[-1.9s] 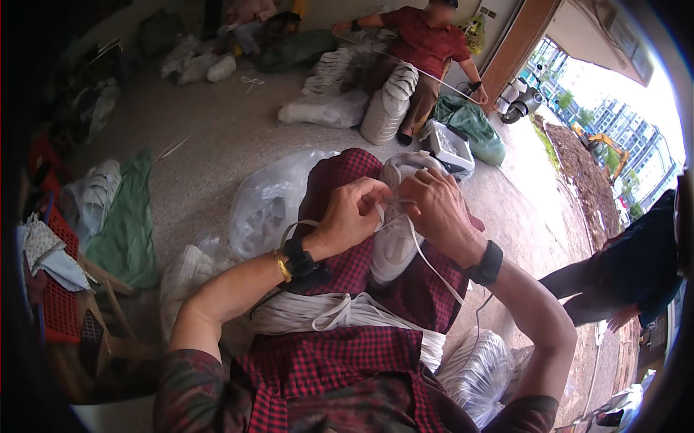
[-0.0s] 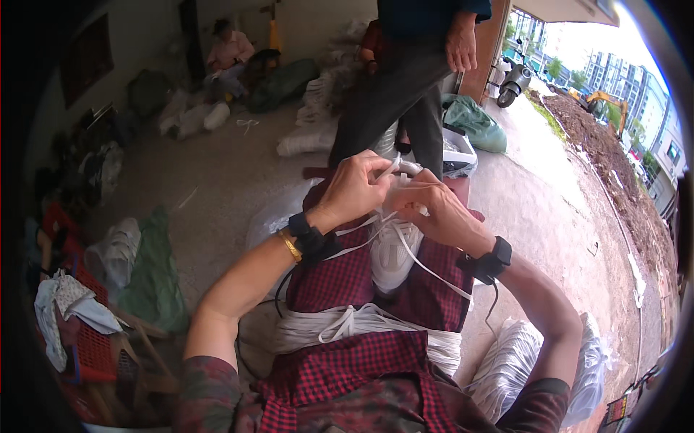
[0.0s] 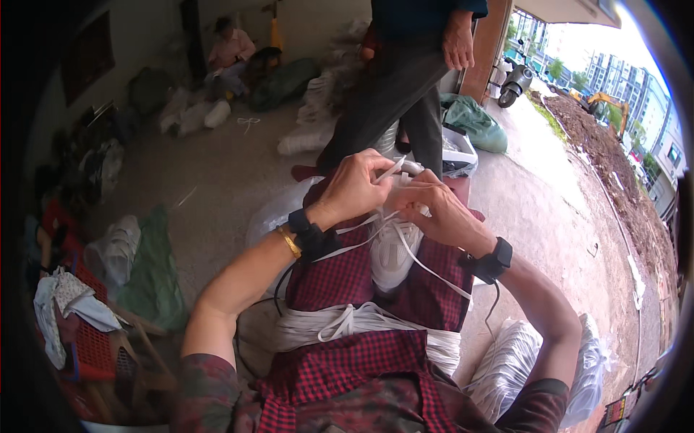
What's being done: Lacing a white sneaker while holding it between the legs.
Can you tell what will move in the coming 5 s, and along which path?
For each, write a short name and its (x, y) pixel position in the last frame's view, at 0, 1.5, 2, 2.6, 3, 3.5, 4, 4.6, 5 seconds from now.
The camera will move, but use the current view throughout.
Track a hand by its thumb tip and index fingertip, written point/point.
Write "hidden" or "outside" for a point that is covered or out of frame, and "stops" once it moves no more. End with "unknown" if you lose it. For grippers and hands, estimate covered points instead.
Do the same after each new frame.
white shoelace: (388, 219) (399, 226) (399, 231) (398, 230) (400, 230) (393, 223) (385, 225) (399, 228) (398, 228)
left hand: (390, 175)/(395, 168) (401, 199)/(407, 186) (389, 203)/(403, 180) (381, 201)/(383, 185) (383, 215)/(388, 204) (368, 203)/(360, 206) (353, 211)/(364, 217) (385, 205)/(388, 201) (383, 202)/(390, 197)
right hand: (402, 216)/(398, 208) (413, 213)/(415, 209) (416, 216)/(412, 205) (414, 213)/(410, 202) (415, 211)/(409, 199) (391, 207)/(384, 200) (325, 187)/(331, 191) (409, 185)/(410, 160) (417, 192)/(408, 164)

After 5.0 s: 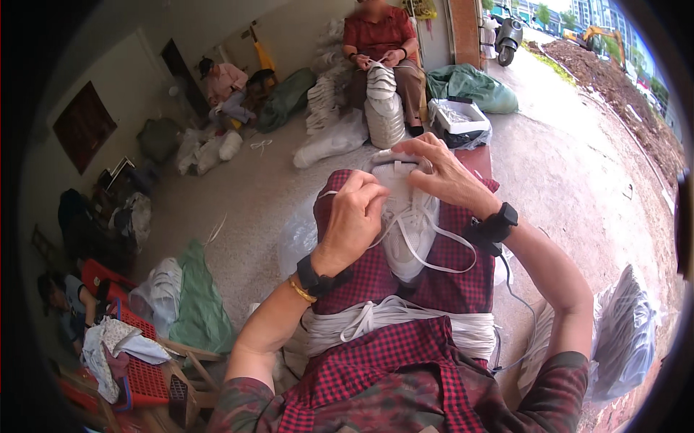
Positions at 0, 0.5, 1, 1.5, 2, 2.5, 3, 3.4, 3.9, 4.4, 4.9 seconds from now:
white shoelace: (403, 216) (409, 218) (410, 217) (408, 220) (413, 221) (413, 231) (407, 231) (415, 213) (414, 218) (412, 215) (407, 204)
left hand: (382, 195)/(388, 188) (383, 206)/(383, 201) (392, 200)/(398, 189) (390, 208)/(387, 199) (399, 206)/(400, 194) (399, 200)/(392, 192) (399, 200)/(383, 187) (395, 186)/(386, 179) (396, 189)/(388, 182) (398, 190)/(390, 183) (391, 185)/(389, 182)
right hand: (415, 176)/(399, 151) (421, 181)/(400, 157) (418, 189)/(396, 167) (424, 197)/(405, 175) (410, 192)/(402, 167) (412, 201)/(403, 181) (397, 205)/(392, 186) (409, 181)/(417, 172) (421, 189)/(418, 176) (420, 187)/(419, 182) (459, 149)/(448, 145)

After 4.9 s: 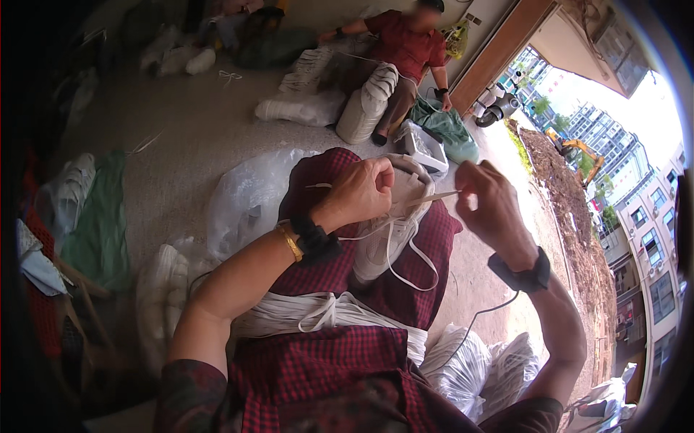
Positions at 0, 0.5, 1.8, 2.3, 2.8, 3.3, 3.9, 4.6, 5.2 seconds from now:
white shoelace: (399, 213) (387, 221) (394, 216) (389, 211) (374, 208) (385, 209) stops
left hand: (384, 188)/(384, 184) (348, 196)/(351, 191) (367, 217)/(374, 203) (337, 168)/(338, 164) (227, 116)/(223, 109) (356, 190)/(357, 182) (332, 174)/(330, 167) (359, 202)/(364, 194) (375, 207)/(368, 199)
right hand: (468, 193)/(464, 186) (492, 223)/(493, 200) (521, 208)/(517, 221) (420, 199)/(419, 191) (426, 202)/(422, 190) (403, 224)/(409, 214) (415, 221)/(412, 202) (406, 220)/(409, 208) (408, 217)/(410, 210)

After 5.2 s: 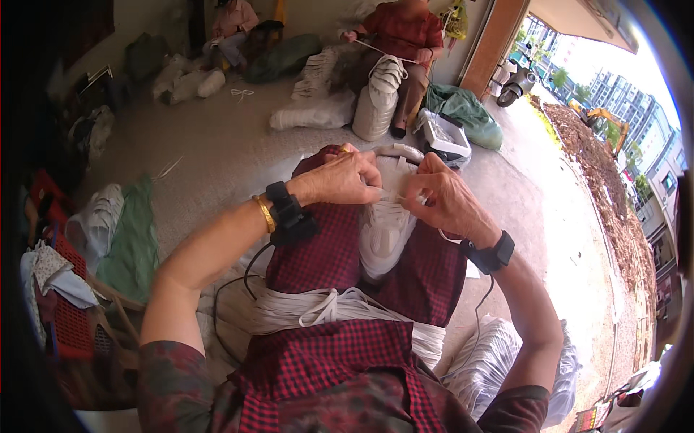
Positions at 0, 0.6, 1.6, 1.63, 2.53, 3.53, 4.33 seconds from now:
white shoelace: (388, 205) (396, 206) (391, 204) (391, 203) (393, 218) (386, 203) (395, 232)
left hand: (376, 200)/(370, 193) (382, 192)/(373, 193) (374, 191)/(371, 185) (374, 191)/(372, 185) (374, 212)/(391, 205) (372, 199)/(380, 184) (400, 196)/(402, 186)
right hand: (410, 206)/(411, 198) (433, 206)/(430, 199) (415, 206)/(412, 203) (416, 205)/(413, 201) (412, 198)/(408, 186) (407, 203)/(408, 183) (416, 209)/(421, 201)

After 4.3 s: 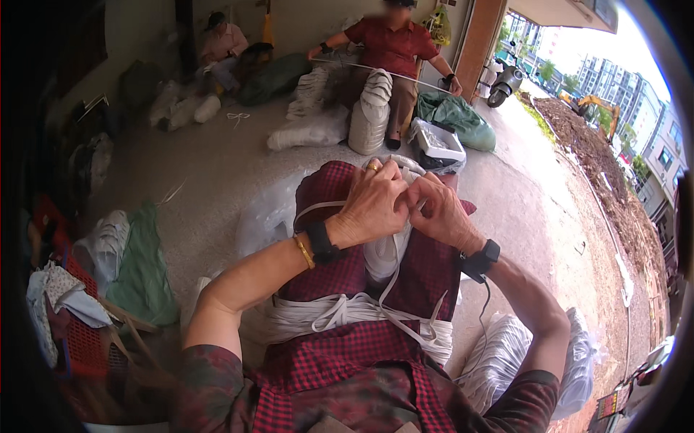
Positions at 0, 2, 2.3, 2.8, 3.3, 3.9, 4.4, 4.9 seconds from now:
white shoelace: (396, 236) (381, 206) (387, 208) (392, 212) (384, 206) stops
left hand: (397, 202)/(398, 192) (306, 176)/(304, 178) (356, 178)/(355, 163) (386, 185)/(386, 164) (373, 182)/(382, 168) (371, 193)/(359, 174) (361, 198)/(351, 198) (321, 188)/(320, 180)
right hand: (413, 212)/(417, 204) (409, 202)/(406, 192) (423, 217)/(414, 199) (426, 179)/(428, 175) (411, 183)/(411, 175) (402, 224)/(407, 220) (399, 218)/(407, 220) (507, 200)/(506, 190)

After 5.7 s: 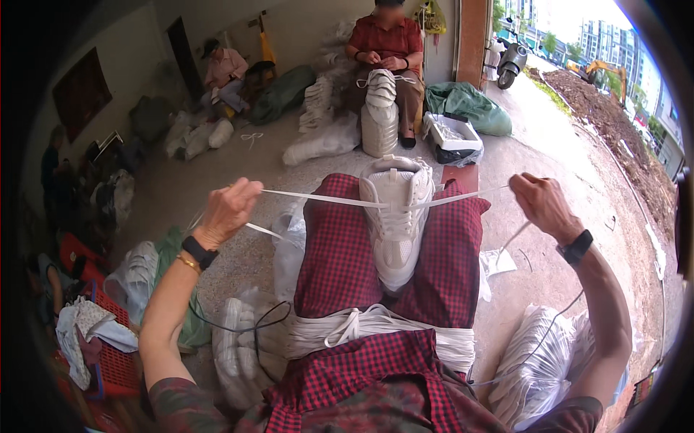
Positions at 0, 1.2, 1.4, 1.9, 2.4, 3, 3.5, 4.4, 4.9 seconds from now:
white shoelace: (396, 212) (396, 216) (399, 217) (400, 219) (402, 218) (400, 224) (402, 229) (397, 218) (398, 216)
left hand: (253, 195)/(257, 189) (334, 187)/(336, 179) (364, 199)/(366, 196) (372, 216)/(371, 213) (373, 208)/(373, 199) (383, 205)/(384, 198) (384, 209)/(382, 195) (393, 140)/(393, 153) (393, 126)/(405, 131)
right hand: (515, 187)/(521, 189) (430, 206)/(431, 206) (433, 211)/(432, 203) (424, 211)/(425, 197) (423, 211)/(429, 197) (420, 204)/(415, 200) (410, 202)/(422, 199) (413, 140)/(410, 158) (416, 104)/(415, 125)

